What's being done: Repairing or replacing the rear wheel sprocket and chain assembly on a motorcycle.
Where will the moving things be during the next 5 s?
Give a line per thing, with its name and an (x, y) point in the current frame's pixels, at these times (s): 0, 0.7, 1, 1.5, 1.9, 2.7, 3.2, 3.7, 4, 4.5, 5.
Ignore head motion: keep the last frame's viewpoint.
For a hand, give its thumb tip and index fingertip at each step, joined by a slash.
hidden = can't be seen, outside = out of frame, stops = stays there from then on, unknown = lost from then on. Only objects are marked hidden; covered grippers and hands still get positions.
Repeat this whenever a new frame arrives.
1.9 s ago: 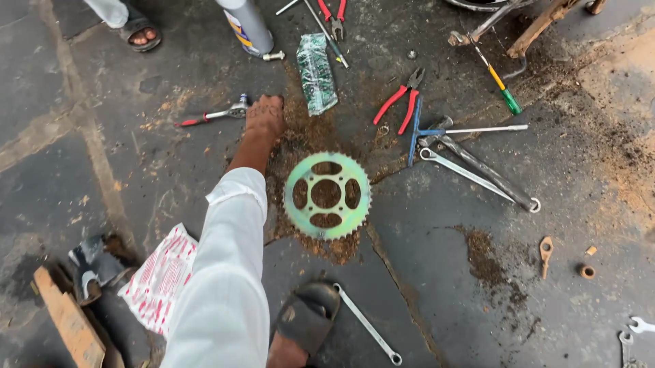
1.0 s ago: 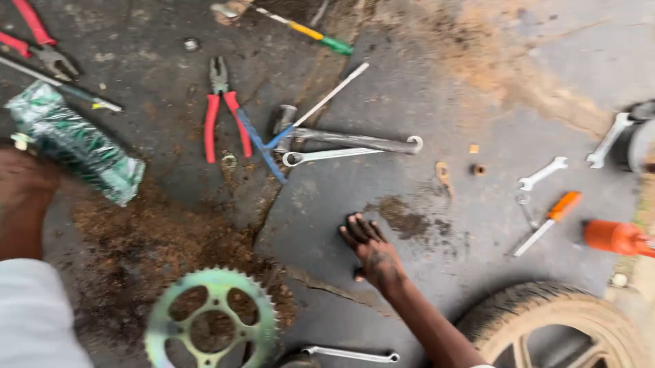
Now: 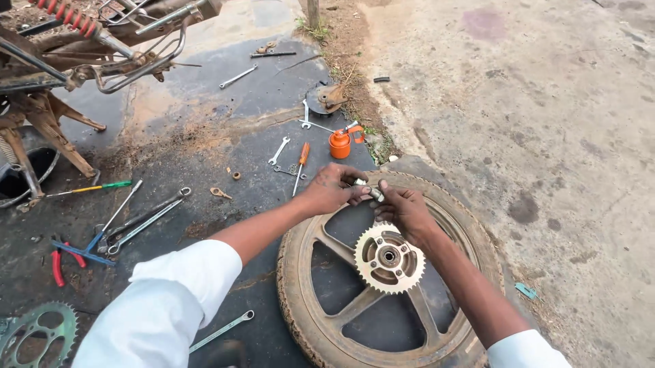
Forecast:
silver threaded axle sleeve: (376, 193) (376, 227) (362, 215) (354, 215) (360, 216) (362, 223) (361, 225) (361, 226) stops
left hand: (364, 195)/(364, 184) (369, 220)/(362, 210) (360, 202)/(350, 228) (348, 198)/(344, 228) (356, 202)/(344, 230) (359, 206)/(345, 233) (360, 209)/(348, 235) (359, 208)/(344, 236) (359, 211)/(349, 235) (359, 214)/(348, 239) (359, 218)/(346, 238)
right hand: (379, 188)/(370, 196) (388, 222)/(383, 236) (371, 231)/(376, 215) (373, 218)/(367, 223) (366, 226)/(370, 211) (379, 221)/(373, 230) (376, 229)/(373, 233) (375, 229)/(371, 238) (364, 244)/(368, 231) (369, 241)/(371, 240) (367, 244)/(369, 233)

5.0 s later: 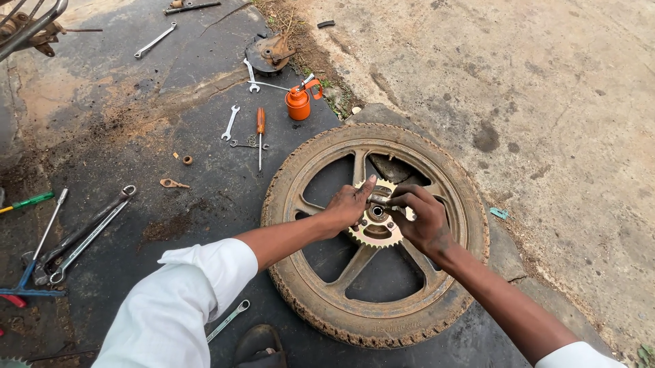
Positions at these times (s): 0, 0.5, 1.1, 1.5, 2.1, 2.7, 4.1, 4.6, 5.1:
gold sprocket with hub carrier: (378, 215) (378, 215) (378, 215) (378, 215) (378, 215) (378, 215) (372, 221) (372, 201) (362, 250)
silver threaded axle sleeve: (381, 199) (386, 202) (398, 202) (392, 196) (390, 200) (405, 206) (425, 194) (454, 149) (389, 243)
left hand: (375, 180)/(356, 199) (376, 181)/(361, 205) (387, 182)/(380, 213) (398, 205)/(389, 189) (384, 184)/(375, 208) (400, 202)/(376, 218) (367, 242)/(378, 197) (365, 194)/(371, 183) (343, 220)/(364, 206)
right hand: (388, 213)/(391, 201) (389, 211)/(388, 201) (392, 212)/(398, 192) (407, 191)/(398, 206) (395, 209)/(392, 195) (395, 223)/(400, 196) (432, 190)/(429, 192) (465, 149)/(457, 146) (396, 252)/(398, 229)

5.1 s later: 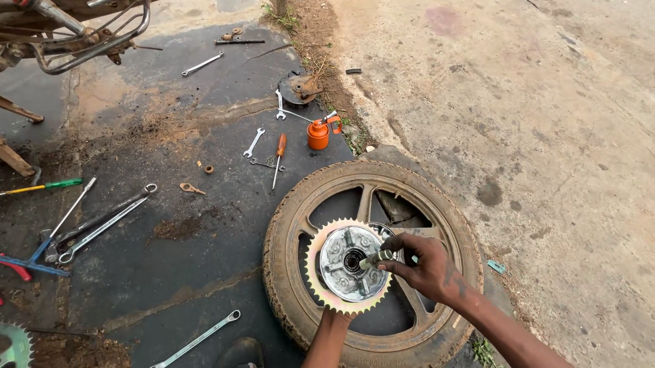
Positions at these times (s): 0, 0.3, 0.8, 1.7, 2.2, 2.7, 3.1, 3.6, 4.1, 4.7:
gold sprocket with hub carrier: (350, 266) (350, 263) (349, 268) (362, 256) (401, 239) (383, 254) (389, 249) (385, 251) (373, 244) (373, 244)
silver threaded axle sleeve: (375, 260) (364, 258) (361, 264) (382, 249) (392, 242) (381, 255) (378, 251) (375, 246) (371, 241) (371, 241)
left hand: (337, 236)/(359, 228) (331, 243)/(352, 232) (332, 251)/(348, 238) (362, 256)/(363, 247) (398, 253)/(370, 234) (372, 256)/(370, 246) (380, 246)/(374, 245) (385, 245)/(380, 247) (293, 192)/(289, 180) (209, 183)/(216, 178)
right hand: (380, 269)/(385, 249) (368, 272)/(370, 254) (361, 275)/(361, 262) (382, 285)/(380, 250) (425, 252)/(424, 250) (407, 251)/(410, 257) (409, 236)/(409, 243) (434, 235)/(430, 251) (401, 241)/(406, 250) (273, 257)/(277, 242)

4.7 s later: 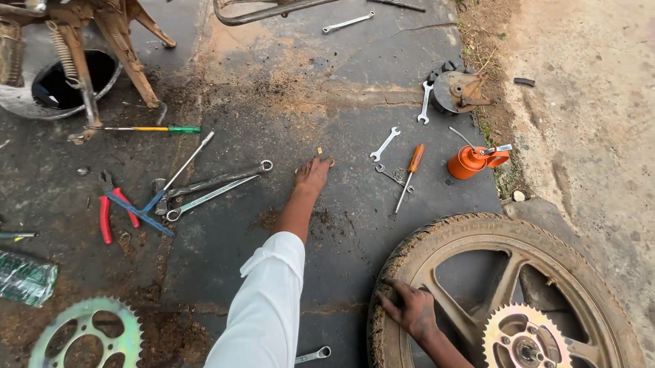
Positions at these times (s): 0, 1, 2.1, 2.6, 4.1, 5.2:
left hand: (321, 169)/(328, 164) (523, 331)/(528, 313) outside/(577, 346) outside/(573, 346) outside outside/(549, 346)
right hand: (380, 297)/(386, 278) (528, 346)/(542, 324) outside outside outside outside

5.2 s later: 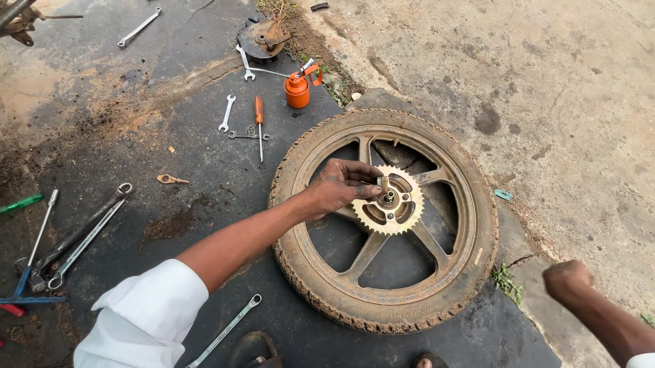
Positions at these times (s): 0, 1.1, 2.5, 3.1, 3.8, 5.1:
left hand: (377, 194)/(380, 178) (387, 204)/(390, 184) (393, 196)/(388, 180) (375, 209)/(379, 192) (378, 210)/(380, 193) (384, 202)/(387, 195)
right hand: (570, 289)/(574, 289) (428, 190)/(420, 188) (408, 180)/(410, 166) (395, 201)/(385, 184) (393, 199)/(384, 185) (406, 215)/(407, 203)

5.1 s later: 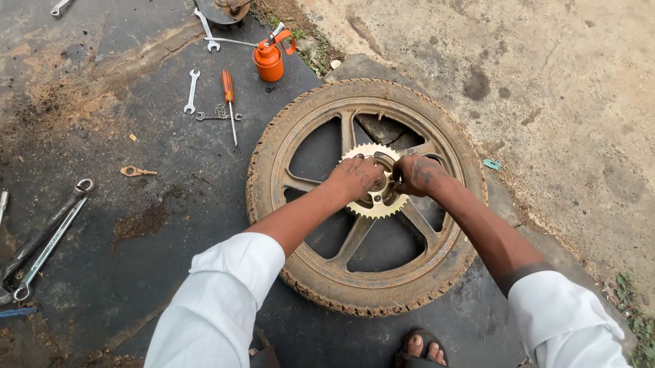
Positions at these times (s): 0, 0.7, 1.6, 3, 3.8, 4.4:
gold sprocket with hub carrier: (375, 181) (370, 185) (324, 164) (337, 165) (359, 174) (353, 179)
left hand: (370, 180)/(373, 172) (379, 177)/(362, 172) (330, 158)/(311, 157) (344, 155)/(319, 157) (351, 152)/(337, 166) (346, 159)/(331, 179)
right hand: (393, 191)/(393, 179) (411, 163)/(405, 153) (347, 263)/(337, 257) (392, 157)/(362, 177) (416, 171)/(362, 177) (391, 172)/(361, 182)

